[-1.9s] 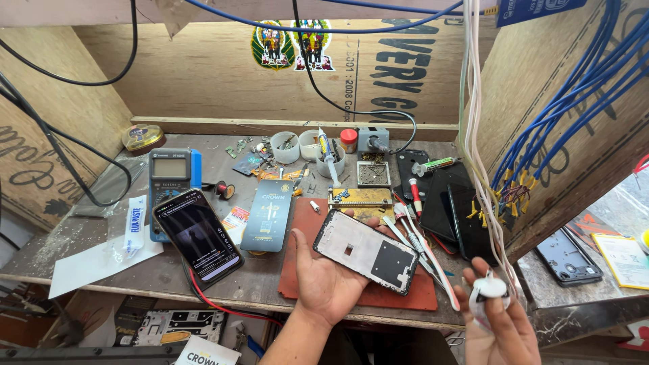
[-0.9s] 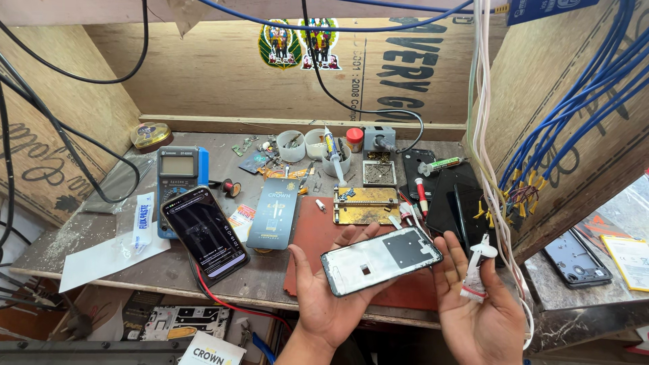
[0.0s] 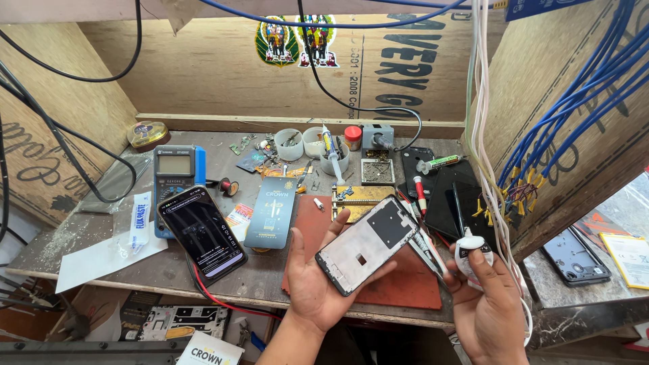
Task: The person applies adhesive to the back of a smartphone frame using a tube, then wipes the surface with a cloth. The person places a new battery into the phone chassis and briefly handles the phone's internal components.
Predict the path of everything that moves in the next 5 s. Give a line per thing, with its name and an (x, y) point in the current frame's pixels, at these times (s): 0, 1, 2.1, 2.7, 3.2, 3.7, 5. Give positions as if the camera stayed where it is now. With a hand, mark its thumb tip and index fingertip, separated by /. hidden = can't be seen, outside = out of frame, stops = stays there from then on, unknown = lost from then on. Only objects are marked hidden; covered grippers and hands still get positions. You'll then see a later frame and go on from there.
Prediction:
silver and black smartphone frame: (366, 245) (370, 250) (370, 251) (371, 254) stops
white adhesive tube: (473, 259) (428, 228) (422, 224) (419, 228) (419, 228) (417, 232) (411, 236)
left hand: (289, 226)/(347, 210) (294, 227)/(357, 214) (296, 229)/(358, 219) (297, 232)/(358, 222) stops
right hand: (481, 252)/(471, 246) (418, 226)/(425, 220) (411, 221)/(420, 217) (411, 226)/(418, 222) (411, 228)/(418, 225) (409, 232)/(416, 228) (404, 238)/(410, 232)

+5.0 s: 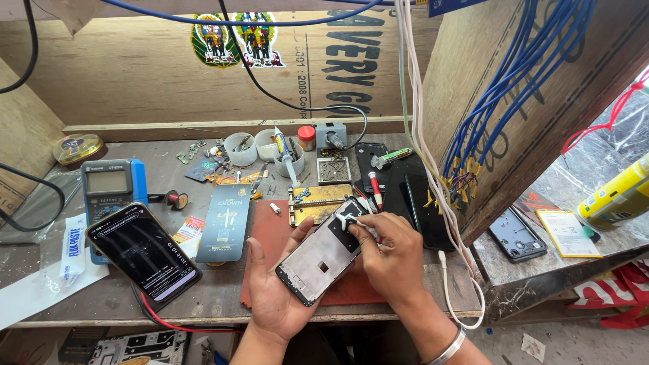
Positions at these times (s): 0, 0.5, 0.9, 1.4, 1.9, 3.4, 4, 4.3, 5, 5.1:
white adhesive tube: (360, 226) (357, 227) (351, 231) (347, 236) (345, 238) (337, 245) (334, 246) (331, 249) (324, 257) (329, 251)
right hand: (353, 229)/(359, 222) (352, 229)/(356, 224) (349, 233)/(354, 228) (346, 237)/(349, 231) (342, 241)/(347, 235) (335, 249)/(340, 244) (333, 252)/(338, 246) (332, 254)/(335, 250) (326, 261)/(329, 256) (329, 258)/(331, 253)

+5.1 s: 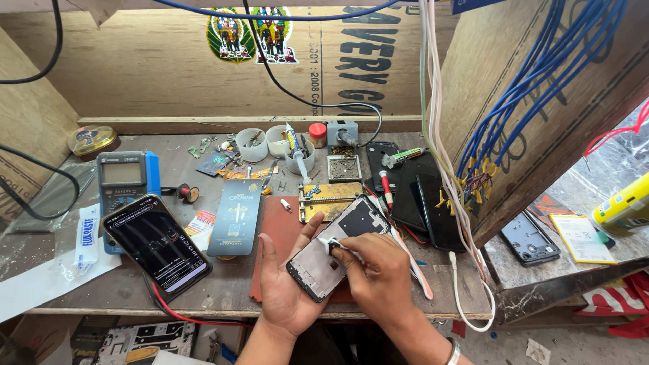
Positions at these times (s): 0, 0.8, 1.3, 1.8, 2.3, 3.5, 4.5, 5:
white adhesive tube: (338, 245) (330, 254) (327, 256) (329, 256) (327, 257) (317, 266) (313, 270) (324, 262)
right hand: (337, 252)/(339, 247) (331, 257)/(336, 252) (328, 261)/(331, 255) (329, 261)/(333, 255) (326, 263)/(329, 257) (319, 271)/(322, 264) (316, 275)/(319, 269) (326, 268)/(329, 262)

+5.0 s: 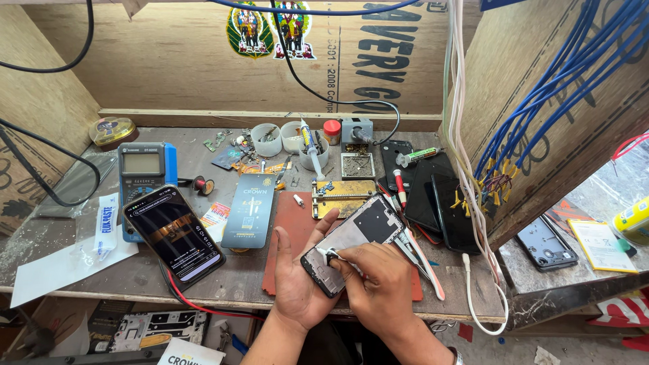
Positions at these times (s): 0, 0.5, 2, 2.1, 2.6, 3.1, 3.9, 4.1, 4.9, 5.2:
silver and black smartphone frame: (351, 244) (352, 241) (322, 251) stops
white adhesive tube: (334, 257) (333, 285) (440, 310) (440, 311) (403, 346) (367, 362) outside outside (305, 286) (345, 299)
small white tube cap: (298, 200) (298, 200) (298, 200) (298, 200) (298, 200) (298, 200) (298, 200) (289, 193) (340, 218) (371, 262)
left hand: (272, 226)/(337, 212) (274, 225)/(339, 210) (306, 203)/(317, 206) (305, 201)/(317, 205) (374, 350)/(379, 308) (367, 362)/(372, 345) outside/(355, 355) outside/(345, 355) (312, 301)/(301, 277) (352, 310)/(344, 279)
right hand: (335, 263)/(338, 257) (331, 289)/(334, 279) (456, 308)/(449, 286) (456, 309)/(449, 287) (412, 334)/(399, 320) (388, 359)/(392, 354) (370, 285)/(368, 270) (295, 207)/(290, 194) (344, 224)/(336, 201) (379, 269)/(369, 246)

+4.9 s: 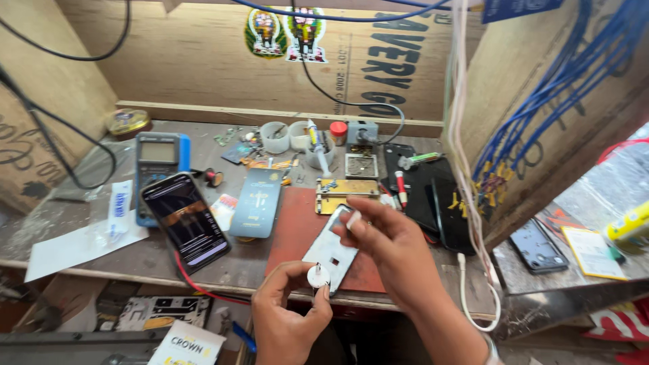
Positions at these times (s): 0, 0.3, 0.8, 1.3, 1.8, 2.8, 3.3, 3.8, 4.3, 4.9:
white adhesive tube: (318, 279) (355, 291) (348, 296) (349, 298) (348, 301) (412, 289) (431, 255) stops
small white tube cap: (353, 219) (378, 259) (370, 264) (370, 267) (368, 275) (410, 257) (413, 220) stops
left hand: (326, 291)/(317, 269) (362, 300)/(355, 272) (358, 306)/(349, 276) (358, 309)/(348, 279) (356, 311)/(350, 280) (340, 319)/(349, 299) outside/(329, 350) (271, 313)/(266, 290) (288, 339)/(286, 322) (286, 286)/(276, 256)
right hand: (358, 223)/(350, 204) (387, 264)/(378, 245) (378, 269)/(368, 251) (378, 270)/(368, 252) (372, 284)/(367, 266) (424, 305)/(420, 296) (439, 266)/(451, 254) (423, 317)/(417, 309) unknown

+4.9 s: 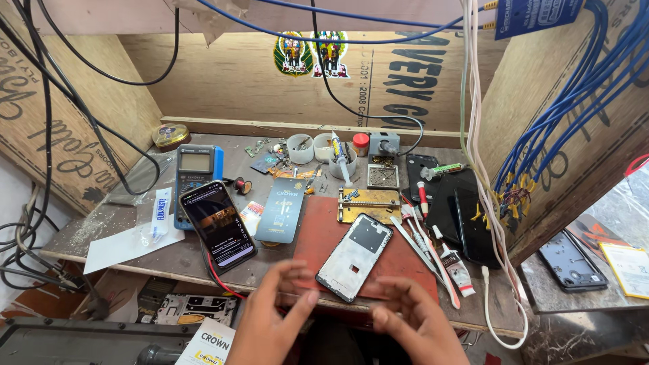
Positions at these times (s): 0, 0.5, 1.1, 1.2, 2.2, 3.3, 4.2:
silver and black smartphone frame: (355, 258) (357, 258) (359, 258) (359, 256) (276, 327) (276, 326) (304, 309)
Crown replacement phone screen: (281, 210) (281, 210) (281, 210) (281, 210) (279, 211) (322, 201) (443, 295)
left hand: (312, 294)/(303, 265) (355, 226)/(337, 217) (344, 217)/(368, 232) (337, 218)/(362, 227) (219, 319)/(257, 294) (215, 317)/(262, 287) (263, 298)/(296, 268)
right hand: (383, 313)/(380, 284) (396, 269)/(399, 248) (413, 257)/(408, 242) (414, 254)/(408, 241) (296, 215)/(311, 205) (339, 201)/(327, 190) (467, 296)/(423, 274)

